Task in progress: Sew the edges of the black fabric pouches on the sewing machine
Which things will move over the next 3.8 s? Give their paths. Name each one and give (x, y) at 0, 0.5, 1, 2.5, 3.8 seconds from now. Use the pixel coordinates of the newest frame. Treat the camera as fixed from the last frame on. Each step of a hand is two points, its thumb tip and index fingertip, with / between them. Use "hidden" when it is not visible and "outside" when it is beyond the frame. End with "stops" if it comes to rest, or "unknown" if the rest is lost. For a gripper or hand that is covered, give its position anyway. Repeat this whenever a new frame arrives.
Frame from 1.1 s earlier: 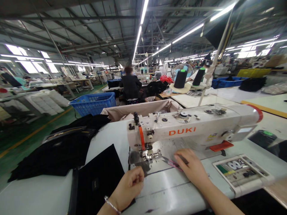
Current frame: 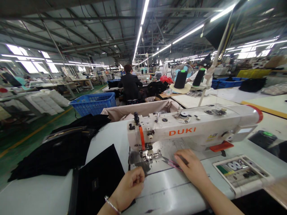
left hand: (141, 187)/(141, 185) (140, 186)/(141, 185) (140, 187)/(141, 185) (161, 202)/(167, 192) (171, 157)/(170, 156)
right hand: (177, 158)/(175, 157) (177, 158)/(176, 157) (177, 158)/(176, 158) (179, 114)/(186, 116) (175, 167)/(169, 165)

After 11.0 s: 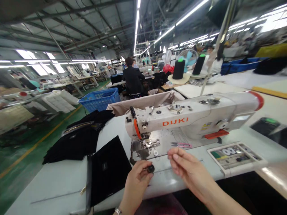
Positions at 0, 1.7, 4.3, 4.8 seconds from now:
left hand: (151, 173)/(153, 164) (149, 165)/(150, 159) unknown
right hand: (177, 150)/(171, 150) (200, 113)/(196, 116) (179, 102)/(180, 103) (180, 101)/(177, 104)

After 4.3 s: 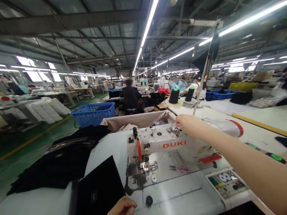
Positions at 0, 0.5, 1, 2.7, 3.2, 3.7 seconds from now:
pink thread snips: (179, 169) (179, 169) (179, 169) (191, 138) (220, 119) (210, 111)
right hand: (177, 126)/(178, 128) (178, 126)/(175, 129) (226, 118)/(224, 119) (191, 141)/(190, 136) (211, 121)/(216, 126) (197, 117)/(203, 119)

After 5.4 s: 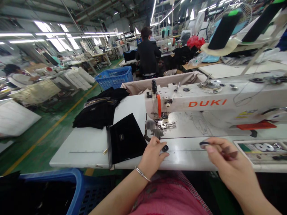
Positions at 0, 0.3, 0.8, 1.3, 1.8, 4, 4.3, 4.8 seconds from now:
pink thread snips: (228, 154) (183, 169) (192, 156) (190, 159) (187, 158) hidden (183, 142) (174, 154)
round metal bobbin case: (165, 149) (166, 150) (167, 155) (161, 155) (165, 169) hidden hidden hidden
bobbin wound with black thread: (204, 145) (167, 150) (168, 154) (162, 153) (168, 166) hidden hidden hidden
left hand: (167, 155)/(167, 143) (170, 156)/(171, 146) (171, 157)/(165, 149) (164, 157)/(162, 148) (170, 172)/(167, 163) unknown
right hand: (207, 148)/(207, 142) (179, 157)/(169, 151) (178, 152)/(177, 153) (176, 153)/(175, 153) (174, 153)/(173, 154) unknown

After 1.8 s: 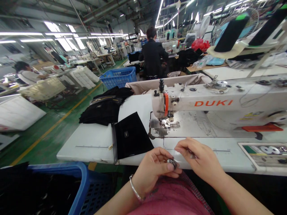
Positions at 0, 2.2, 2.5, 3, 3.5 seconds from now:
pink thread snips: (192, 155) hidden (187, 141) (178, 152) (202, 134)

